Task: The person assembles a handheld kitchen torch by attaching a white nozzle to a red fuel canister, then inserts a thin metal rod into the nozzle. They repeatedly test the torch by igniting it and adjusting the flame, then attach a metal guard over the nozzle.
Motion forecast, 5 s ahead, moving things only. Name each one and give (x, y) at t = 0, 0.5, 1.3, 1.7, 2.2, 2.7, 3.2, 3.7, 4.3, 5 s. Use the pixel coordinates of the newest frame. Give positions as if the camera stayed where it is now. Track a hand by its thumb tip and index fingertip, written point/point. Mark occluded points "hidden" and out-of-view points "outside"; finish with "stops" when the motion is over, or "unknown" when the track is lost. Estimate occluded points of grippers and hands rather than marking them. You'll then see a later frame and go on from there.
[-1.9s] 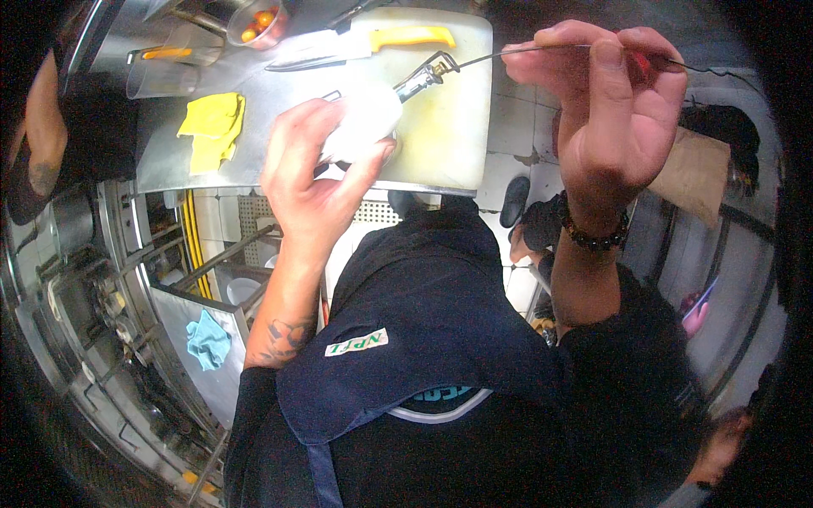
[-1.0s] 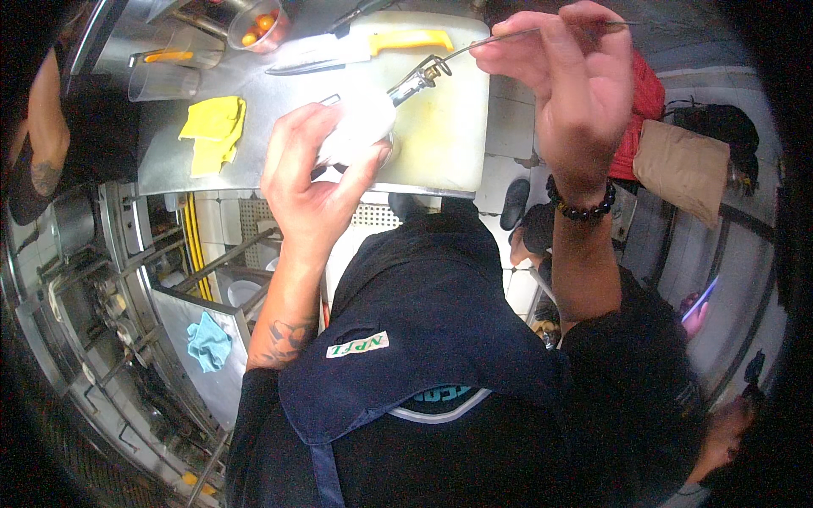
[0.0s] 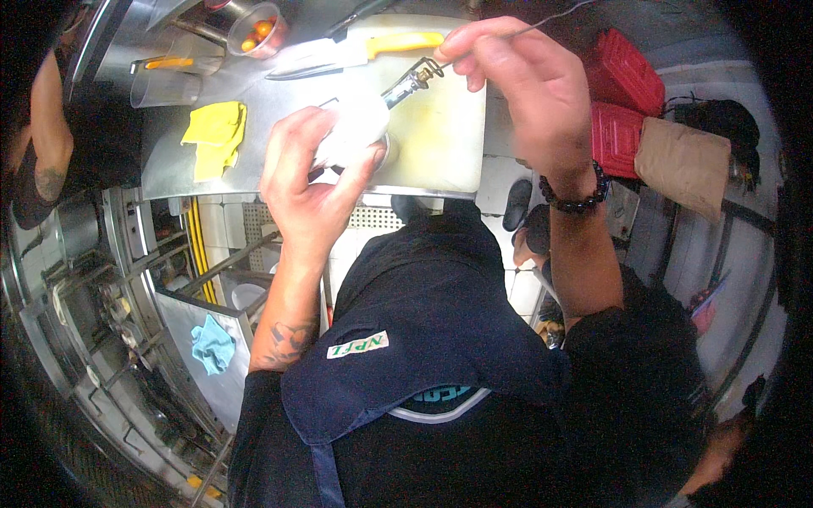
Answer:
kitchen torch with white head and red canister: (357, 127) (356, 127) (353, 135) (356, 137) (376, 128) (256, 227) (293, 309) (314, 308) (323, 312) (323, 313)
thin metal wire: (527, 29) (544, 13) (425, 87) (404, 103) (377, 97) stops
left hand: (373, 150)/(336, 115) (371, 150)/(337, 114) (364, 155)/(333, 119) (364, 179)/(341, 103) (408, 160)/(359, 109) (302, 218)/(241, 220) (328, 286)/(279, 315) (345, 285)/(303, 321) (349, 287)/(313, 323) (349, 287)/(316, 321)
right hand: (488, 41)/(464, 38) (481, 38)/(480, 25) (631, 10)/outside (432, 126)/(431, 120) (409, 175)/(426, 161) (264, 237)/(279, 213) (277, 299)/(271, 280) (259, 276)/(277, 309) (267, 295)/(285, 321) (289, 298)/(291, 286)

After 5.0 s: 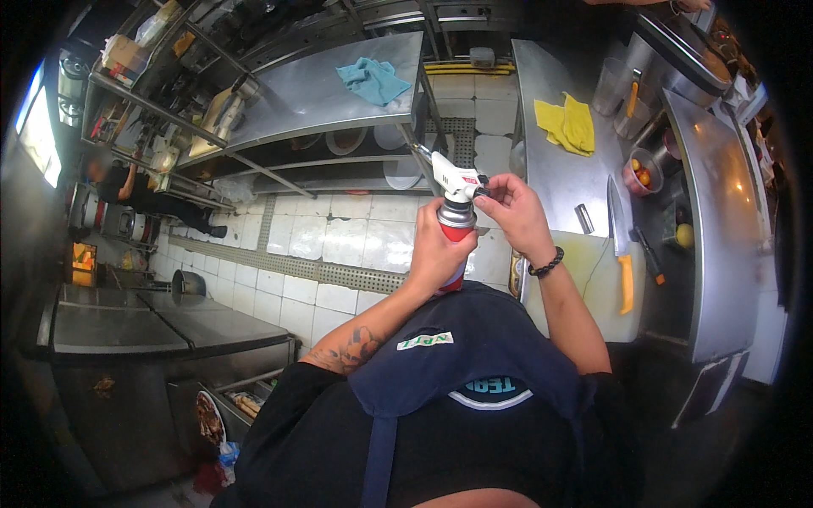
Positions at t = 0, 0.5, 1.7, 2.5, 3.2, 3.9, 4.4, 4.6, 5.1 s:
right hand: (485, 188)/(481, 187) (496, 178)/(459, 183) (495, 178)/(461, 180) (489, 178)/(461, 185) (470, 202)/(476, 194) (489, 178)/(452, 182) (493, 181)/(457, 184) (491, 181)/(455, 185) (487, 184)/(451, 187)

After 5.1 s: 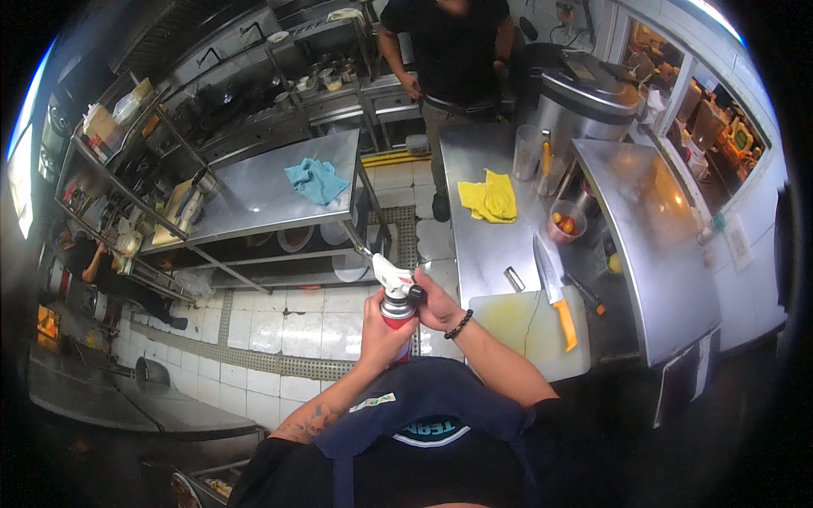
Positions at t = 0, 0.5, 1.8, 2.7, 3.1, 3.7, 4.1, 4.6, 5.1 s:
kitchen torch with white head and red canister: (398, 302) (404, 283) (397, 244) (425, 227) (476, 229) (476, 229) (483, 231) (487, 232) (484, 224)
metal nozzle guard tube: (514, 279) (514, 279) (514, 279) (514, 279) (512, 277) (523, 239) (500, 243) (493, 236) (534, 240)
left hand: (414, 319)/(384, 291) (419, 302)/(389, 271) (400, 265)/(395, 234) (431, 250)/(436, 221) (462, 248)/(492, 226) (471, 254)/(480, 227) (481, 253)/(493, 223) (479, 253)/(495, 222) (473, 248)/(489, 201)
right hand: (414, 267)/(385, 275) (419, 249)/(393, 254) (405, 238)/(417, 247) (444, 257)/(456, 255) (511, 282)/(518, 278) (528, 232)/(525, 221) (493, 244)/(497, 235) (492, 242)/(496, 234) (545, 242)/(546, 233)

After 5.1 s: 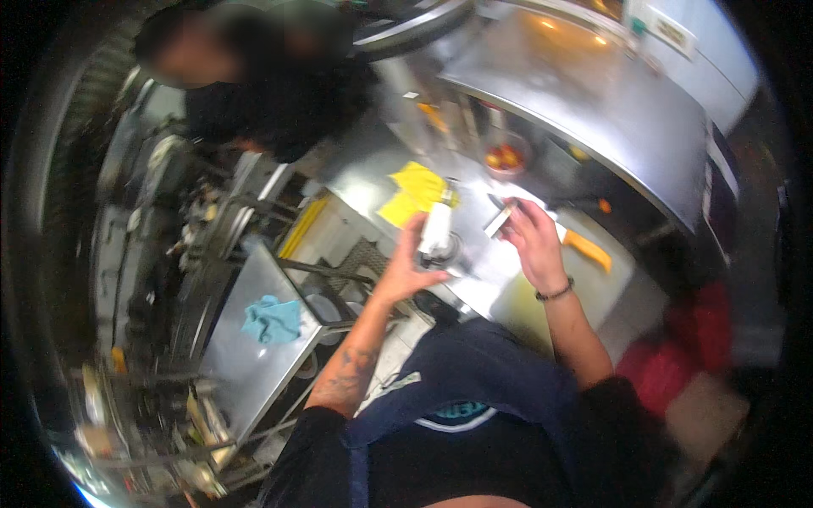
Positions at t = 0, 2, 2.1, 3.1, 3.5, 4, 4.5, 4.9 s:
kitchen torch with white head and red canister: (438, 244) (446, 248) (446, 249) (446, 248) (431, 269) (424, 309) (428, 302) (430, 291)
metal nozzle guard tube: (499, 220) (502, 197) (502, 198) (484, 211) (454, 162) (435, 162) (438, 161) (474, 162)
left hand: (450, 277)/(421, 215) (454, 251)/(446, 225) (454, 252)/(446, 225) (448, 254)/(438, 221) (385, 206)/(432, 210) (395, 223)/(435, 227) (391, 220)/(436, 234) (390, 218)/(418, 218)
right hand: (512, 213)/(503, 200) (520, 194)/(513, 174) (520, 196)/(513, 176) (503, 210)/(493, 190) (473, 160)/(466, 140) (431, 142)/(425, 129) (443, 142)/(435, 130) (511, 145)/(484, 124)

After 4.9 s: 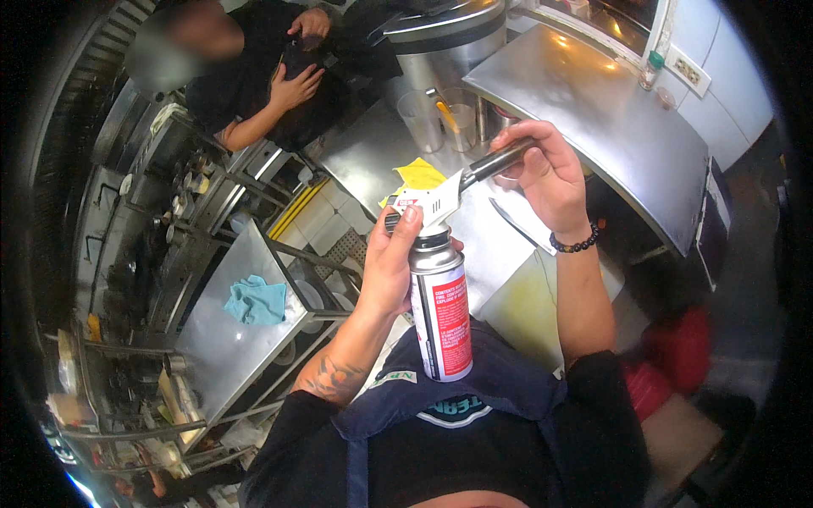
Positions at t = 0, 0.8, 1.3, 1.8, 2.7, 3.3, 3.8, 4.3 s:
kitchen torch with white head and red canister: (437, 282) (441, 287) (438, 284) (428, 298) (412, 302) (408, 302) (421, 291) (425, 296)
metal nozzle guard tube: (498, 161) (509, 162) (481, 171) (443, 163) (414, 181) (405, 197) (408, 190) (419, 179)
left hand: (408, 205)/(431, 209) (416, 206)/(438, 206) (408, 205)/(435, 205) (407, 205)/(444, 212) (387, 227)/(424, 235) (385, 235)/(418, 248) (385, 230)/(420, 243) (385, 221)/(427, 236)
right hand: (535, 151)/(511, 128) (534, 153)/(517, 126) (491, 168)/(481, 138) (449, 152)/(441, 132) (533, 159)/(523, 141) (570, 260)/(569, 254) (574, 243)/(576, 241) (444, 217)/(443, 206)

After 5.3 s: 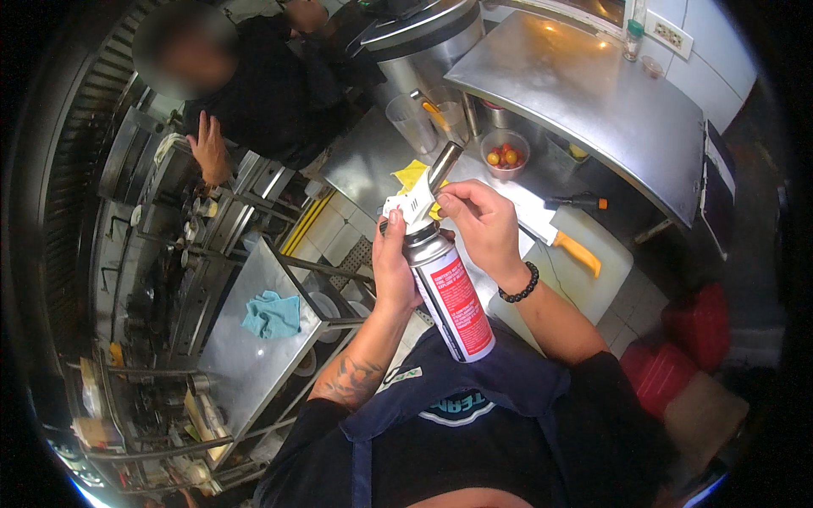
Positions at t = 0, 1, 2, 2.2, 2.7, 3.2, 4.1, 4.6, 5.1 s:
kitchen torch with white head and red canister: (442, 279) (443, 282) (444, 282) (445, 281) (444, 280) (444, 282) (439, 301) (444, 294) (443, 287)
metal nozzle guard tube: (443, 165) (447, 171) (451, 170) (452, 170) (450, 169) (450, 171) (437, 176) (455, 166) (464, 166)
left hand: (392, 211)/(417, 203) (394, 218)/(429, 210) (396, 217)/(417, 206) (396, 216)/(420, 205) (393, 215)/(420, 204) (394, 218)/(426, 207) (400, 218)/(444, 231) (403, 205)/(446, 220) (406, 201)/(445, 205)
right hand: (440, 202)/(441, 198) (445, 214)/(444, 209) (448, 206)/(451, 200) (448, 207)/(450, 202) (447, 210)/(445, 204) (445, 213)/(445, 202) (441, 213)/(443, 208) (452, 206)/(453, 199) (459, 202)/(460, 195)

